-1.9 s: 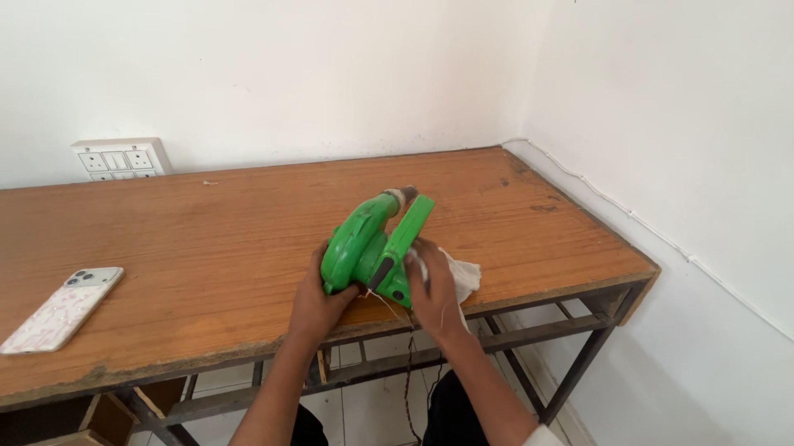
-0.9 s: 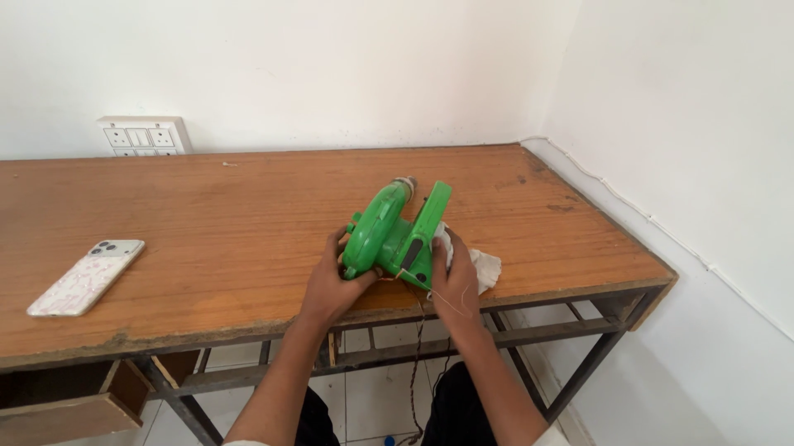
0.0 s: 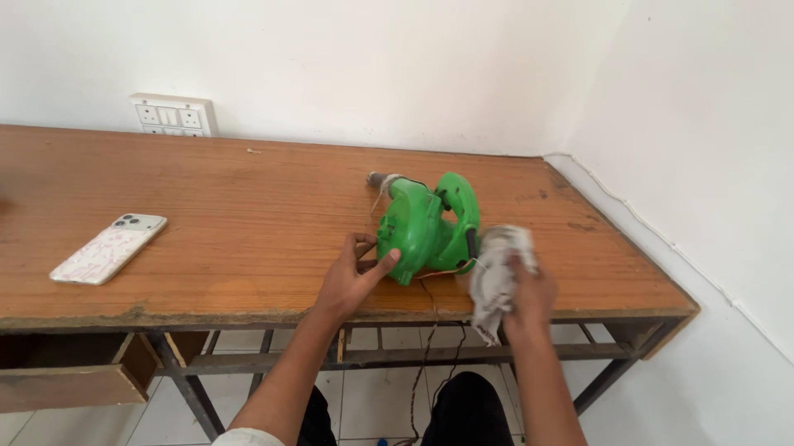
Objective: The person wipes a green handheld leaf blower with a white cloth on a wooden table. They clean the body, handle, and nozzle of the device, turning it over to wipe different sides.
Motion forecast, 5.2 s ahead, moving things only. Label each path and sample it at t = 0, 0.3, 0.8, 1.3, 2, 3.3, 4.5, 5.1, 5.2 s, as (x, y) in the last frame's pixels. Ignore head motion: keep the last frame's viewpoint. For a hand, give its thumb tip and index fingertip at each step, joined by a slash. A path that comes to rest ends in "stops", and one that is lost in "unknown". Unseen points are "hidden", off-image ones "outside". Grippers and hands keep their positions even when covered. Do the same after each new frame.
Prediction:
green handheld leaf blower: (426, 227) (439, 237) (427, 236) (432, 219) (437, 229) (453, 225) (486, 237) (475, 234) (472, 233)
white cloth: (499, 279) (585, 256) (457, 249) (469, 225) (473, 244) (496, 232) (451, 239) (466, 243) (468, 245)
left hand: (393, 252)/(372, 241) (387, 248)/(374, 233) (390, 277)/(395, 259) (399, 301)/(411, 259) (363, 236)/(310, 224) (387, 275)/(355, 208) (421, 319)/(395, 302) (481, 365)/(452, 341) (478, 342)/(456, 331)
right hand: (514, 254)/(512, 251) (652, 256)/(618, 221) (458, 230)/(483, 208) (464, 207)/(488, 205) (465, 239)/(480, 224) (496, 246)/(504, 212) (444, 235)/(453, 214) (453, 265)/(507, 207) (457, 274)/(505, 210)

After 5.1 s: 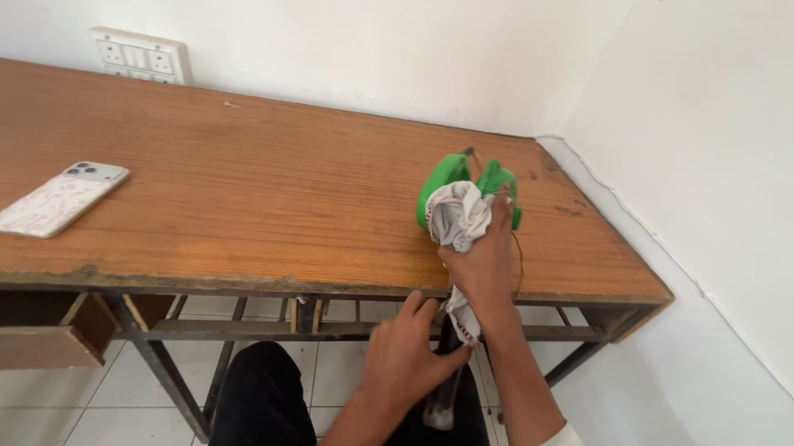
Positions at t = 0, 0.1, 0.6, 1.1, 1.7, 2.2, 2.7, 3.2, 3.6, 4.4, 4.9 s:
green handheld leaf blower: (469, 213) (465, 212) (425, 209) (429, 218) (438, 218) (430, 217) (428, 217) (424, 217) (421, 219) (424, 220) (432, 219)
white cloth: (458, 223) (460, 225) (468, 241) (463, 293) (480, 310) (473, 250) (457, 209) (434, 170) (424, 169) (427, 218) (398, 192)
left hand: (467, 349)/(438, 324) (466, 326)/(443, 313) (407, 233)/(382, 192) (404, 244)/(382, 192) (412, 240)/(380, 194) (408, 245)/(382, 192) (408, 243)/(381, 191) (407, 243)/(382, 191) (406, 242)/(380, 192) (402, 249)/(383, 194) (396, 245)/(377, 192)
right hand: (442, 245)/(504, 187) (446, 255)/(501, 190) (446, 258)/(467, 186) (470, 299)/(489, 252) (472, 301)/(485, 261) (466, 253)/(504, 205) (462, 259)/(454, 214) (442, 179)/(445, 152) (429, 194)/(409, 163) (413, 215)/(428, 191) (405, 230)/(384, 195)

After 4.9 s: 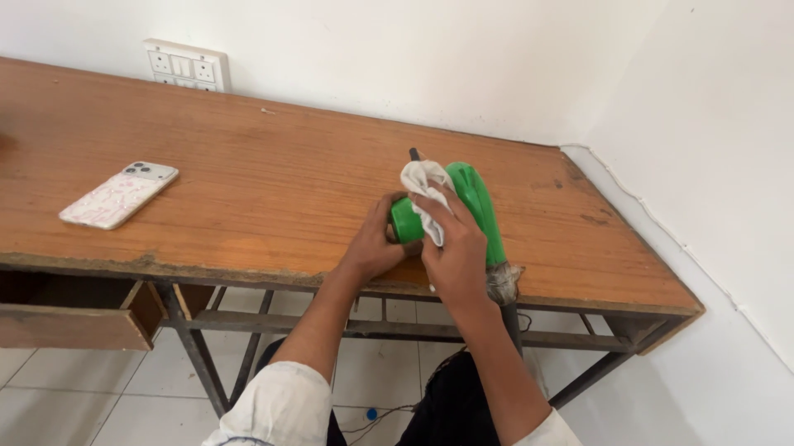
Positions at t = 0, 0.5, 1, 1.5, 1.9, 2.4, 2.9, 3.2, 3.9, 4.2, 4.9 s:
green handheld leaf blower: (457, 219) (456, 219) (467, 220) (461, 218) (463, 212) stops
white cloth: (426, 192) (415, 186) (426, 198) (433, 207) (442, 219) (430, 205) (419, 222) (406, 208) (411, 219) (411, 214) (394, 188)
left hand: (420, 243)/(404, 192) (413, 240)/(400, 192) (421, 225)/(416, 188) (440, 223)/(428, 186) (427, 201)/(421, 172) (411, 212)/(403, 179) (433, 234)/(413, 197) (403, 202)/(391, 199) (411, 245)/(417, 240) (422, 239)/(424, 221) (400, 206)/(400, 194)
right hand: (431, 228)/(412, 195) (407, 213)/(404, 178) (424, 232)/(458, 174) (449, 265)/(497, 230) (472, 277)/(491, 235) (495, 257)/(497, 220) (496, 260)/(494, 229) (490, 261)/(492, 232) stops

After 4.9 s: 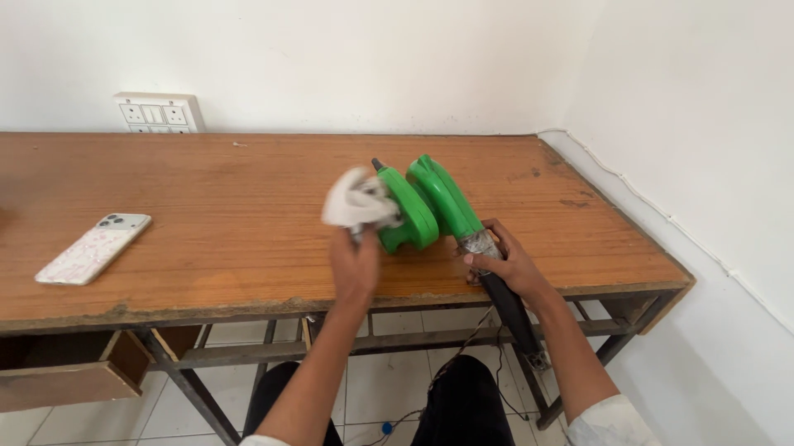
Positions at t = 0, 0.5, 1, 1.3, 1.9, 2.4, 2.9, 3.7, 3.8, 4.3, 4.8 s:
white cloth: (357, 202) (403, 176) (397, 179) (418, 205) (419, 259) (422, 233) (368, 229) (419, 190) (408, 173) (417, 186) (368, 219)
left hand: (364, 219)/(365, 207) (436, 184)/(417, 184) (424, 233)/(415, 203) (450, 249)/(426, 226) (423, 274)/(420, 235) (443, 245)/(417, 239) (389, 237)/(380, 220) (442, 221)/(422, 214) (437, 193)/(409, 162) (432, 214)/(411, 176) (375, 247)/(355, 212)

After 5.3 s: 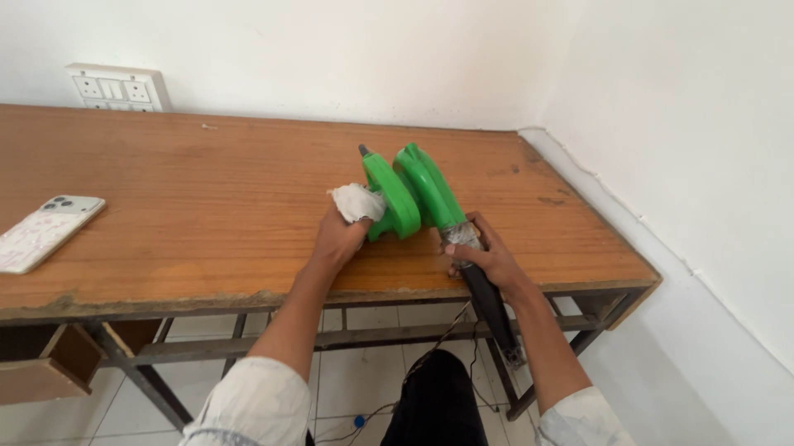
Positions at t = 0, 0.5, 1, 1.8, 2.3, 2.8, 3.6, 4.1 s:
white cloth: (357, 203) (373, 222) (376, 220) (368, 212) (368, 214) (364, 221) stops
left hand: (367, 214)/(356, 190) (381, 243)/(377, 207) (382, 242)/(373, 196) (385, 240)/(363, 194) (371, 257)/(370, 199) (367, 247)/(363, 223) (383, 242)/(362, 227) (373, 242)/(358, 223)

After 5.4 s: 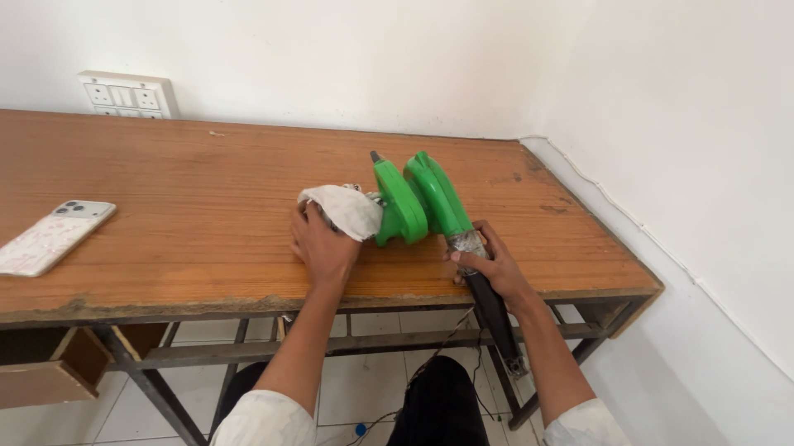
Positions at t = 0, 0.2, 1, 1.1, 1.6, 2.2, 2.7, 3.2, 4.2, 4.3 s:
white cloth: (344, 211) (351, 209) (382, 206) (376, 206) (382, 214) (366, 209) (372, 215) (379, 224) (374, 213) (375, 217)
left hand: (368, 214)/(330, 198) (374, 219)/(332, 198) (386, 245)/(390, 223) (389, 248)/(395, 221) (391, 251)/(400, 230) (379, 221)/(364, 200) (382, 231)/(366, 198) (394, 250)/(358, 194) (418, 252)/(378, 195) (392, 224)/(373, 197)

